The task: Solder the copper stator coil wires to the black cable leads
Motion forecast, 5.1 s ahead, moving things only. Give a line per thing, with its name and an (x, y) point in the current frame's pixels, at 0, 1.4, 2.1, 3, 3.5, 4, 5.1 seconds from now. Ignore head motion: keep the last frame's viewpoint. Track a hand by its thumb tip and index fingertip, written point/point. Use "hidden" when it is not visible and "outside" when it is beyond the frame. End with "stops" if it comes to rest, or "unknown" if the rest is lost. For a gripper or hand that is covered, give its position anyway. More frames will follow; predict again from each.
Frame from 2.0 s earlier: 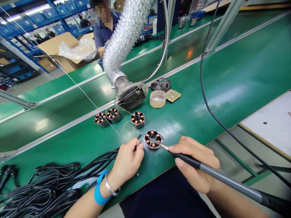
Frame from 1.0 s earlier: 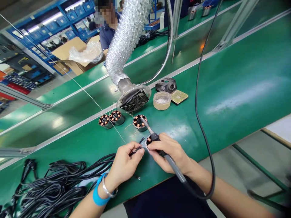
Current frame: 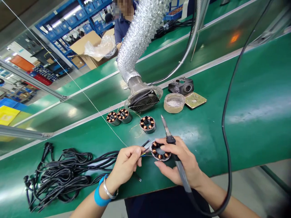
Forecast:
soldering iron: (178, 162) (175, 163) (175, 165) (175, 167) (177, 167) (190, 176) (178, 143)
copper coil stator: (161, 150) (162, 152) (161, 153) (159, 154) (159, 154) (167, 168) (171, 171)
copper coil stator: (147, 124) (147, 124) (147, 124) (147, 124) (147, 124) (147, 124) (163, 138)
black power cable: (139, 155) (138, 156) (136, 160) (136, 160) (137, 160) (138, 185) (138, 185)
left hand: (143, 148)/(147, 157) (148, 155)/(143, 160) (144, 158)/(140, 163) (146, 158)/(140, 164) (148, 156)/(148, 164) (140, 145)/(145, 149) (144, 131)/(143, 132)
right hand: (160, 159)/(161, 150) (164, 156)/(162, 156) (164, 156)/(163, 160) (163, 157)/(163, 161) (163, 158)/(162, 161) (172, 170)/(174, 170) (163, 149)/(166, 130)

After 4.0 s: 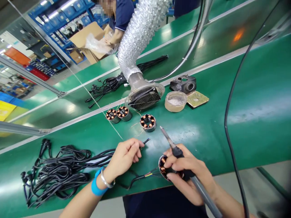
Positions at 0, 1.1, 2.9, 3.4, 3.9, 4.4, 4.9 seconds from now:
soldering iron: (192, 176) (179, 142) hidden hidden (184, 144) (177, 139) (164, 146)
copper coil stator: (148, 122) (163, 137) hidden hidden (163, 140) (157, 142) (147, 148)
black power cable: hidden hidden (108, 166) (47, 164) (122, 152) (132, 151) (140, 142)
left hand: (140, 143)/(144, 148) (144, 129)/(143, 130) (108, 170)/(109, 168) (52, 175)/(54, 173) (115, 156)/(117, 156) (130, 146)/(135, 149) (143, 144)/(150, 150)
right hand: (173, 170)/(176, 170) (163, 148)/(167, 129) unknown

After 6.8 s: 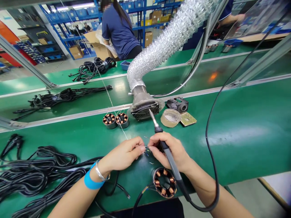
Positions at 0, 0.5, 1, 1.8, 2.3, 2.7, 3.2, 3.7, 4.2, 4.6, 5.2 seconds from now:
soldering iron: (168, 153) (173, 156) (187, 151) (177, 159) (181, 164) (180, 164) (186, 163) (176, 155) (173, 154) (181, 166) (166, 151)
black power cable: (141, 150) (138, 140) (139, 138) (139, 138) (140, 138) (140, 138) (143, 147) (142, 148) (139, 144) (139, 143) (138, 146)
left hand: (145, 147)/(141, 153) (141, 137)/(141, 142) (140, 136)/(141, 140) (141, 136)/(141, 141) (141, 136)/(141, 141) (142, 136)/(141, 141) (145, 144)/(143, 150) (145, 146)/(141, 154) (143, 140)/(139, 146) (143, 139)/(139, 145) (141, 143)/(137, 149)
right hand: (153, 147)/(152, 141) (160, 143)/(157, 135) (169, 144)/(166, 139) (161, 152)/(156, 146) (164, 154)/(159, 147) (163, 154)/(158, 147) (168, 154)/(163, 145) (162, 144)/(160, 133) (160, 144)/(154, 133) (164, 158)/(156, 150) (151, 141)/(146, 140)

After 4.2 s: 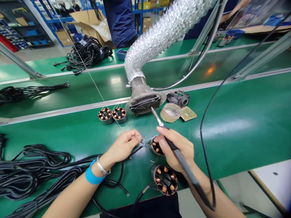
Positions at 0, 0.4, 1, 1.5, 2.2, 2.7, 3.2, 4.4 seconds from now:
soldering iron: (178, 154) (188, 168) (170, 150) (164, 155) (182, 163) (189, 165) (187, 171) (189, 173)
left hand: (142, 137)/(138, 143) (143, 137)/(138, 143) (141, 140)/(136, 147) (142, 144)/(140, 149) (140, 139)/(139, 142) stops
right hand: (162, 142)/(157, 131) (168, 158)/(159, 151) (153, 139)/(147, 138) (147, 142)/(139, 142) (162, 148)/(155, 134) (168, 155)/(164, 150) (168, 160)/(161, 154) (169, 157)/(163, 150)

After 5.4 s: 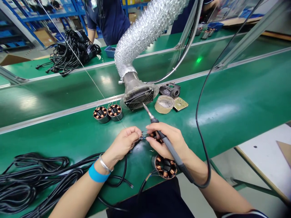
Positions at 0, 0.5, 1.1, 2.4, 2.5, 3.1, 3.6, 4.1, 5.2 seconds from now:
soldering iron: (167, 142) (169, 144) (201, 144) (201, 159) (201, 159) (189, 154) (168, 152) (171, 156) (181, 150)
left hand: (145, 132)/(138, 138) (146, 131)/(139, 137) (143, 131)/(139, 138) (143, 132)/(141, 138) (143, 132)/(140, 138) (144, 132)/(141, 138) (146, 135)/(142, 144) (147, 133)/(142, 142) (145, 134)/(143, 141)
right hand: (150, 137)/(146, 129) (155, 132)/(149, 131) (178, 140)/(174, 134) (178, 150)/(172, 143) (178, 150)/(173, 143) (170, 140)/(170, 129) (153, 137)/(148, 138) (155, 140)/(150, 140) (164, 138)/(160, 132)

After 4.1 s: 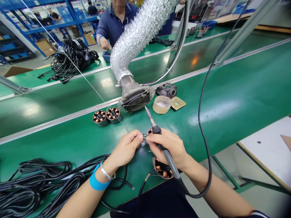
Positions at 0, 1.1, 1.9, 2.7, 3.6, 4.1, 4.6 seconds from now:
soldering iron: (167, 155) (177, 149) (202, 150) (205, 162) (205, 161) (205, 156) (188, 123)
copper coil stator: (151, 133) (155, 136) (158, 136) stops
right hand: (152, 141)/(146, 141) (161, 138)/(156, 133) (180, 144)/(174, 139) (181, 154)/(175, 147) (182, 153)/(177, 146) (181, 148)/(177, 141) (176, 117)/(177, 109)

